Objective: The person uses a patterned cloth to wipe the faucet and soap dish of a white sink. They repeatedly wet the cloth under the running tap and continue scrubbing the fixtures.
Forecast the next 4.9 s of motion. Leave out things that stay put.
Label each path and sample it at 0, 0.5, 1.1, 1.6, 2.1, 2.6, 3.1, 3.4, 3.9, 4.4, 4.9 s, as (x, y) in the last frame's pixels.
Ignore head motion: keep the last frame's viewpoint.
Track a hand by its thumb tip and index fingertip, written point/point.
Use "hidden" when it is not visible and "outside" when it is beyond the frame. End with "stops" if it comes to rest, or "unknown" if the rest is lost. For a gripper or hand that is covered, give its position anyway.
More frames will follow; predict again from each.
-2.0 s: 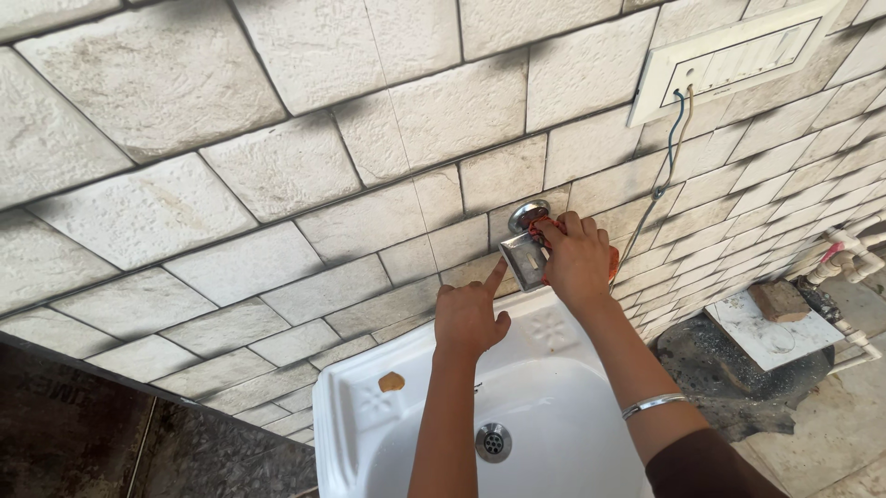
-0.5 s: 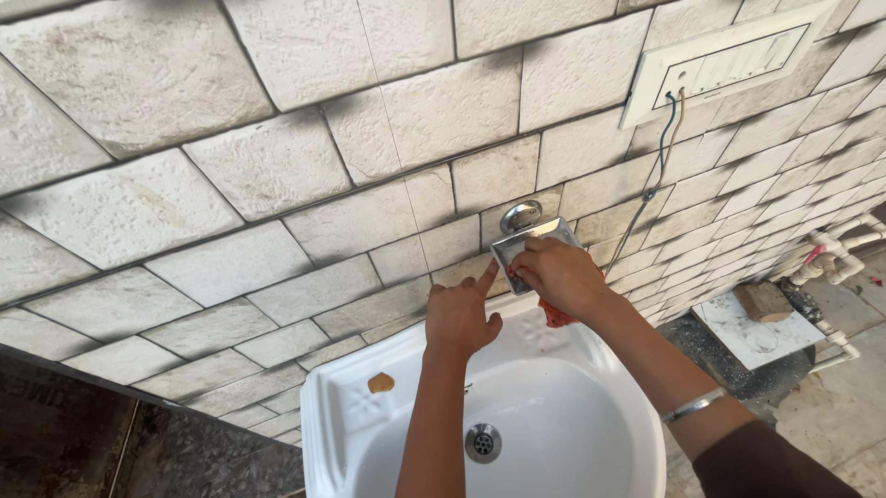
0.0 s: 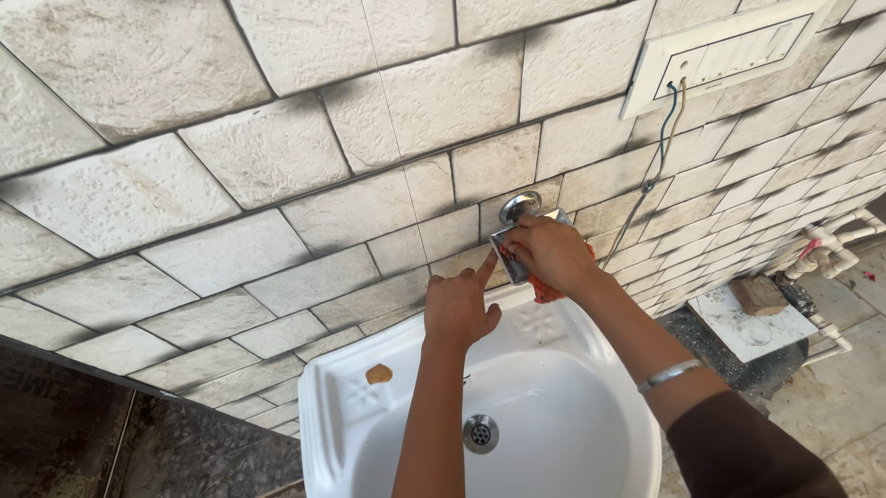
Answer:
orange and black patterned cloth: (545, 289) (545, 288) (564, 308) (549, 295) (538, 261) (542, 266) (547, 268) (628, 138) (537, 227) (574, 234) (583, 245)
right hand: (515, 250)/(511, 247) (512, 249)/(507, 245) (521, 280)/(516, 279) (518, 254)/(514, 253) (522, 257)/(519, 246) (523, 272)/(535, 231) (542, 242)/(535, 241) (617, 128)/(627, 121) (524, 264)/(511, 245) (506, 239)/(504, 237) (516, 250)/(511, 245)

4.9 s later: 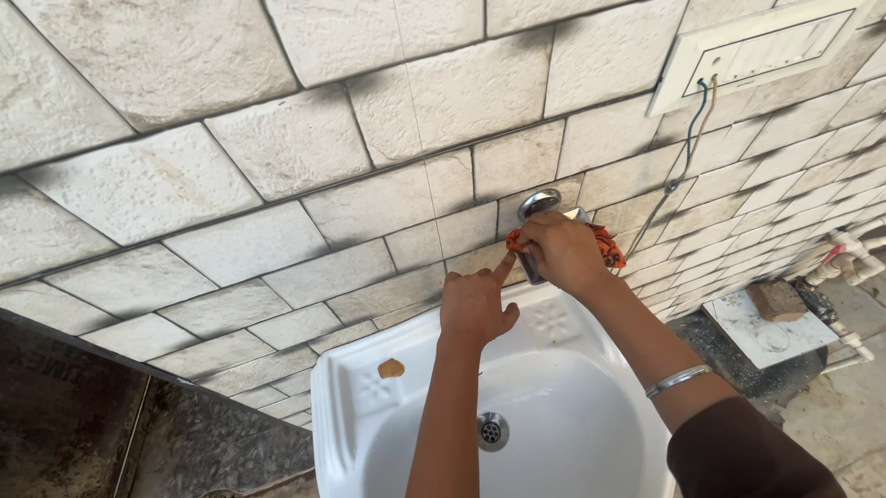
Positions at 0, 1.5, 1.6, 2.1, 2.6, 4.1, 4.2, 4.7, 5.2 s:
orange and black patterned cloth: (601, 245) (557, 251) (561, 245) (554, 244) (573, 238) (523, 238) (517, 234) (520, 242) (540, 249)
right hand: (531, 249)/(526, 243) (571, 253)/(562, 252) (576, 245)/(570, 241) (569, 259)/(556, 242) (614, 272)/(581, 236) (538, 262)/(532, 239) (547, 261)/(532, 232) (546, 273)/(528, 240) (576, 280)/(545, 250)

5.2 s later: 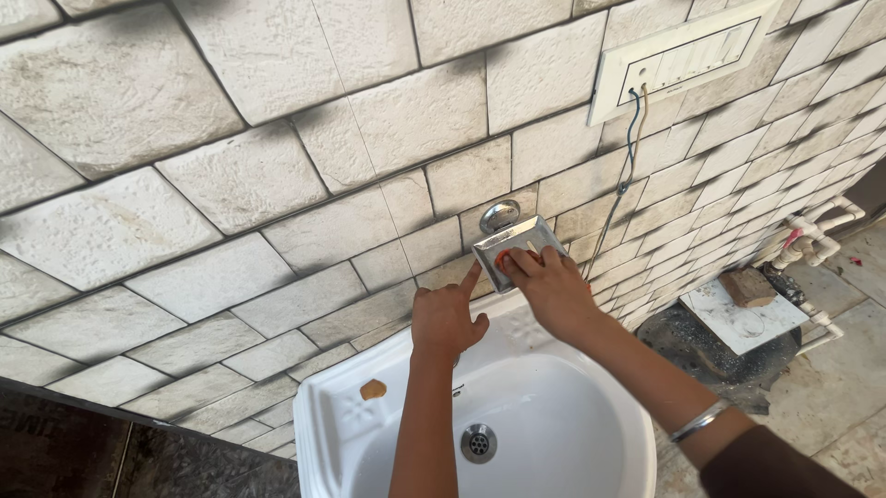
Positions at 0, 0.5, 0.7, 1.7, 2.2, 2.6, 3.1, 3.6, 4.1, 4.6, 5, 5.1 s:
orange and black patterned cloth: (508, 260) (546, 262) (570, 247) (575, 266) (575, 273) (561, 262) (518, 249) (524, 245) (526, 258) (527, 263) stops
right hand: (544, 287)/(513, 261) (570, 287)/(551, 251) (556, 261)/(544, 232) (557, 285)/(554, 256) (559, 290)/(554, 263) (540, 281)/(534, 260) (547, 275)/(520, 247) (556, 274)/(527, 249) (554, 276)/(533, 259) (558, 287)/(531, 268) (546, 293)/(515, 272) (550, 282)/(518, 264)

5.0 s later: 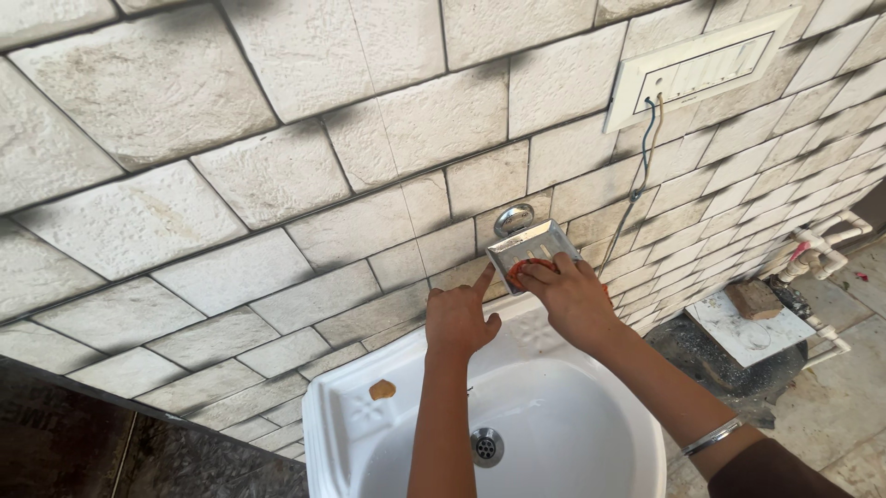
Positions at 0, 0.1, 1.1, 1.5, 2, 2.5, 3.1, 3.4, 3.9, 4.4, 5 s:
orange and black patterned cloth: (527, 271) (528, 267) (506, 305) (510, 310) (507, 301) (528, 332) (584, 249) (577, 254) (582, 266) (600, 285) (598, 293)
left hand: (493, 319)/(488, 265) (494, 319)/(489, 265) (486, 319)/(488, 256) (487, 317)/(486, 254) (485, 317)/(483, 253) (474, 313)/(465, 243) (475, 313)/(476, 258) (476, 312)/(478, 260) (481, 313)/(484, 262) stops
right hand: (553, 294)/(523, 273) (558, 283)/(526, 265) (508, 266)/(491, 258) (514, 280)/(499, 267) (516, 266)/(498, 260) (533, 308)/(511, 295) (581, 208)/(573, 223) (546, 220)/(551, 221) (551, 229)/(559, 232) (569, 245)/(581, 252) (572, 254)/(579, 260)

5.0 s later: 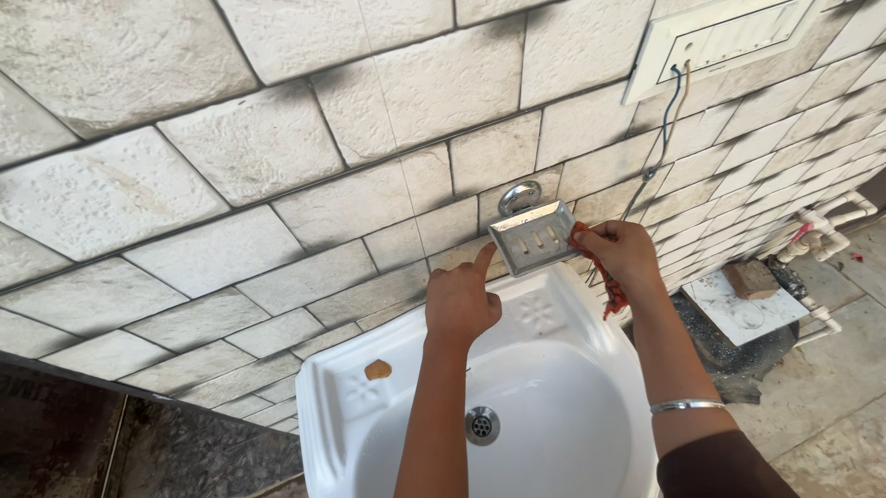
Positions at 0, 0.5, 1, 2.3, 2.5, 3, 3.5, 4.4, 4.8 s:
orange and black patterned cloth: (604, 277) (595, 276) (523, 298) (492, 276) (494, 282) (494, 280) (535, 315) (570, 248) (522, 268)
left hand: (480, 299)/(488, 246) (481, 296)/(488, 246) (483, 301)/(490, 252) (462, 278)/(458, 254) (464, 280)/(460, 256) (463, 280)/(459, 254) (464, 284)/(488, 241) stops
right hand: (578, 236)/(585, 242) (583, 231)/(581, 247) (552, 250)/(543, 262) (514, 239)/(492, 232) (512, 252)/(494, 238) (511, 254)/(492, 241) (551, 271)/(527, 265) (582, 263)/(573, 249) (528, 275)/(523, 261)

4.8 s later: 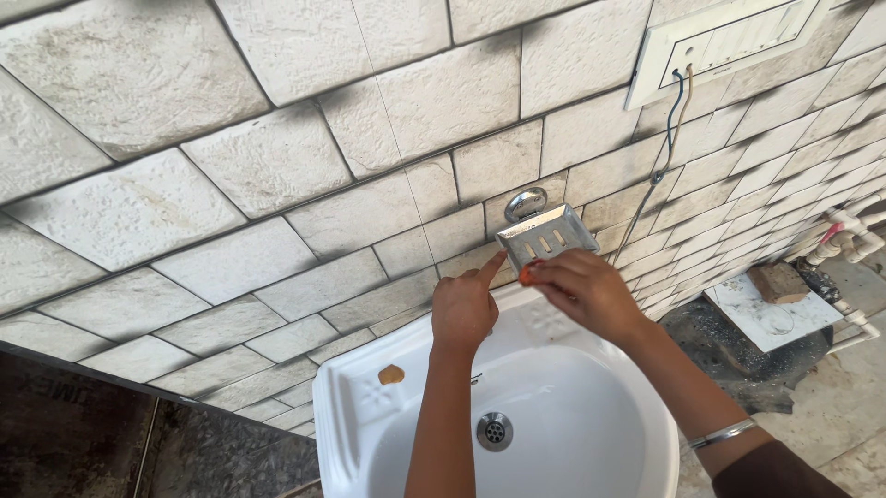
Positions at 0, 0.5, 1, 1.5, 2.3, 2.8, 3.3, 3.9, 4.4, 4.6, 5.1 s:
orange and black patterned cloth: (532, 274) (585, 247) (583, 255) (514, 246) (518, 253) (529, 255) (531, 231) (536, 246) (540, 243) (539, 230) (554, 238)
left hand: (479, 293)/(500, 248) (482, 294)/(486, 285) (483, 292)/(483, 296) (482, 292)/(482, 296) (484, 289)/(483, 296) (486, 288)/(485, 294) (486, 291)/(486, 296) (497, 288)/(489, 278) (530, 291)/(481, 305) stops
right hand: (538, 281)/(533, 267) (506, 242)/(504, 238) (510, 245)/(509, 242) (523, 255)/(524, 250) (530, 259)/(530, 256) (543, 260)/(541, 255) (543, 236)/(540, 231) (548, 253)/(549, 249) (553, 244)/(553, 241) (549, 233)/(550, 234) (562, 244)/(566, 246)

